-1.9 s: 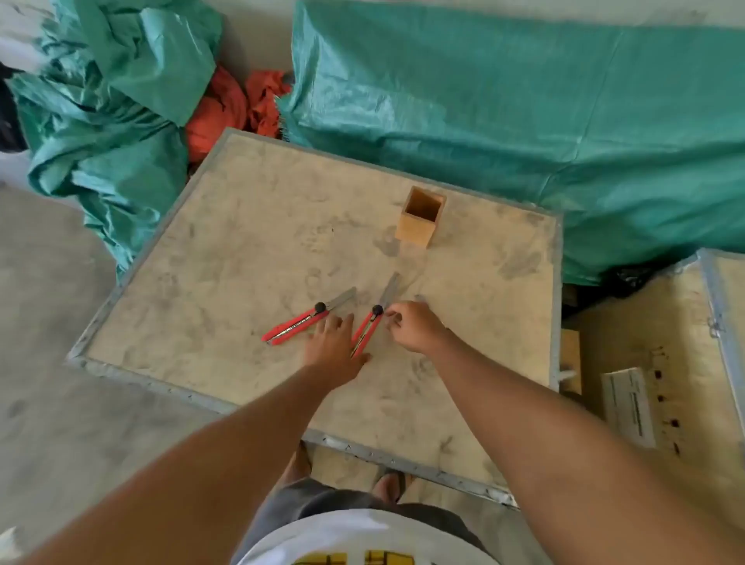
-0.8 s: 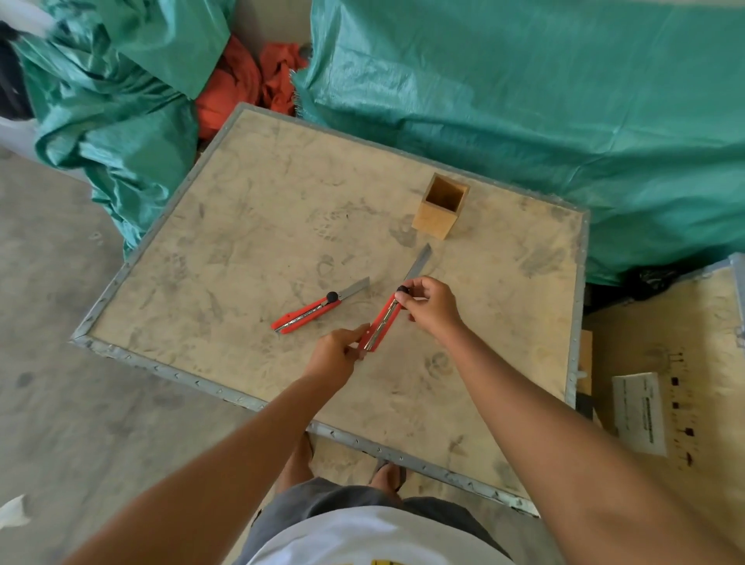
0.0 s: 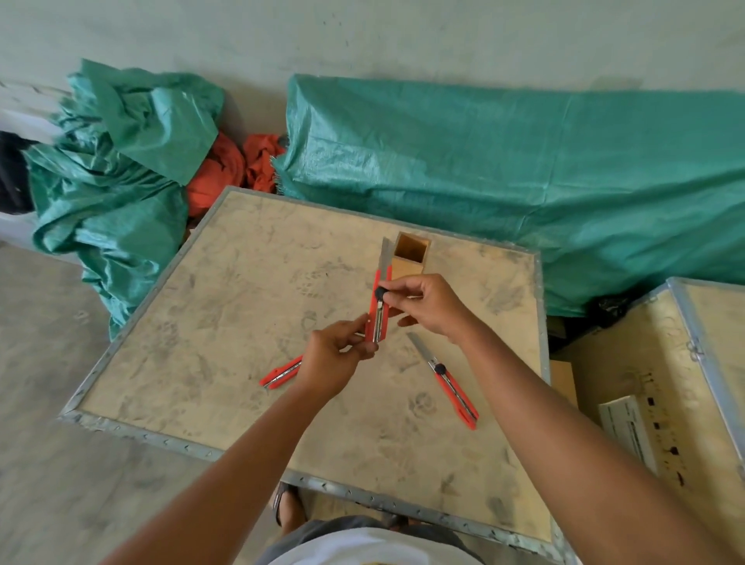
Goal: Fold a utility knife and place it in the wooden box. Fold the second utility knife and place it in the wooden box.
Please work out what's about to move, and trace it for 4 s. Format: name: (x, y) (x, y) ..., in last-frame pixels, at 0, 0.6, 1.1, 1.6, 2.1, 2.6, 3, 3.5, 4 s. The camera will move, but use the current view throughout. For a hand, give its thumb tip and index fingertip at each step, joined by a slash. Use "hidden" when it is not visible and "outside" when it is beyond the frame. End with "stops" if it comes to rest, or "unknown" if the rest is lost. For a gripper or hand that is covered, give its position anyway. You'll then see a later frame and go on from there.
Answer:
red utility knife: (380, 303) (384, 301) (388, 299) (412, 286) (432, 219) (427, 232) (425, 240) stops
left hand: (371, 351)/(368, 319) (376, 352)/(372, 318) (382, 353)/(377, 317) (394, 339)/(397, 304) (411, 261)/(412, 235) (402, 258)/(396, 241) (403, 256)/(395, 240) (431, 358)/(419, 340) (434, 399)/(445, 378)
right hand: (389, 299)/(381, 284) (383, 330)/(382, 317) (382, 328)/(386, 314) (421, 289)/(418, 279) (441, 224)/(433, 212) (433, 239)/(425, 230) (444, 260)/(438, 250) (462, 357)/(449, 350) (449, 371)/(439, 367)

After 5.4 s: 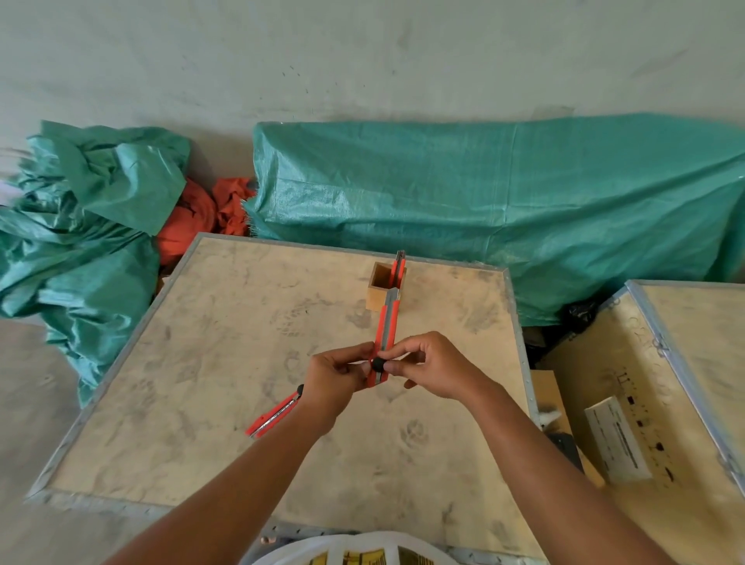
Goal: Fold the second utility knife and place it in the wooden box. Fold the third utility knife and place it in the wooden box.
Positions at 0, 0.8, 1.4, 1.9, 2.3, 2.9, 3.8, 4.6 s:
red utility knife: (385, 335) (388, 325) (401, 322) (411, 267) (397, 256) (388, 269) stops
red utility knife: (276, 414) (276, 414) (276, 414) hidden hidden hidden (289, 398) (299, 401)
left hand: (366, 373)/(374, 354) (376, 361)/(384, 339) (388, 354)/(396, 332) (392, 294)/(398, 276) (384, 283)/(374, 266) (375, 288)/(371, 274) (280, 408)/(268, 386) (287, 424)/(282, 404)
right hand: (386, 365)/(378, 354) (385, 360)/(391, 348) (405, 328)/(403, 314) (416, 273)/(413, 258) (401, 261)/(396, 250) (398, 275)/(390, 263) (317, 388)/(313, 377) (312, 378)/(311, 370)

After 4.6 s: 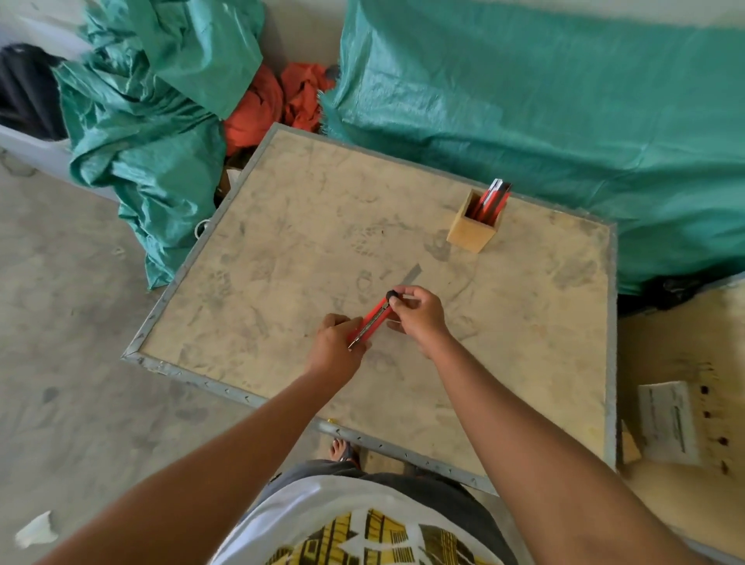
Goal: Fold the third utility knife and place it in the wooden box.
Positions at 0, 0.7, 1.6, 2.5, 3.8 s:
red utility knife: (372, 320) (527, 268) (556, 247) (536, 206) (501, 197)
left hand: (366, 342)/(360, 321) (498, 313)/(507, 275) (523, 298)/(533, 261) (505, 253)/(523, 217) (489, 216)/(482, 191)
right hand: (393, 301)/(393, 293) (519, 269)/(514, 252) (535, 277)/(542, 265) (536, 217)/(536, 203) (519, 213)/(516, 202)

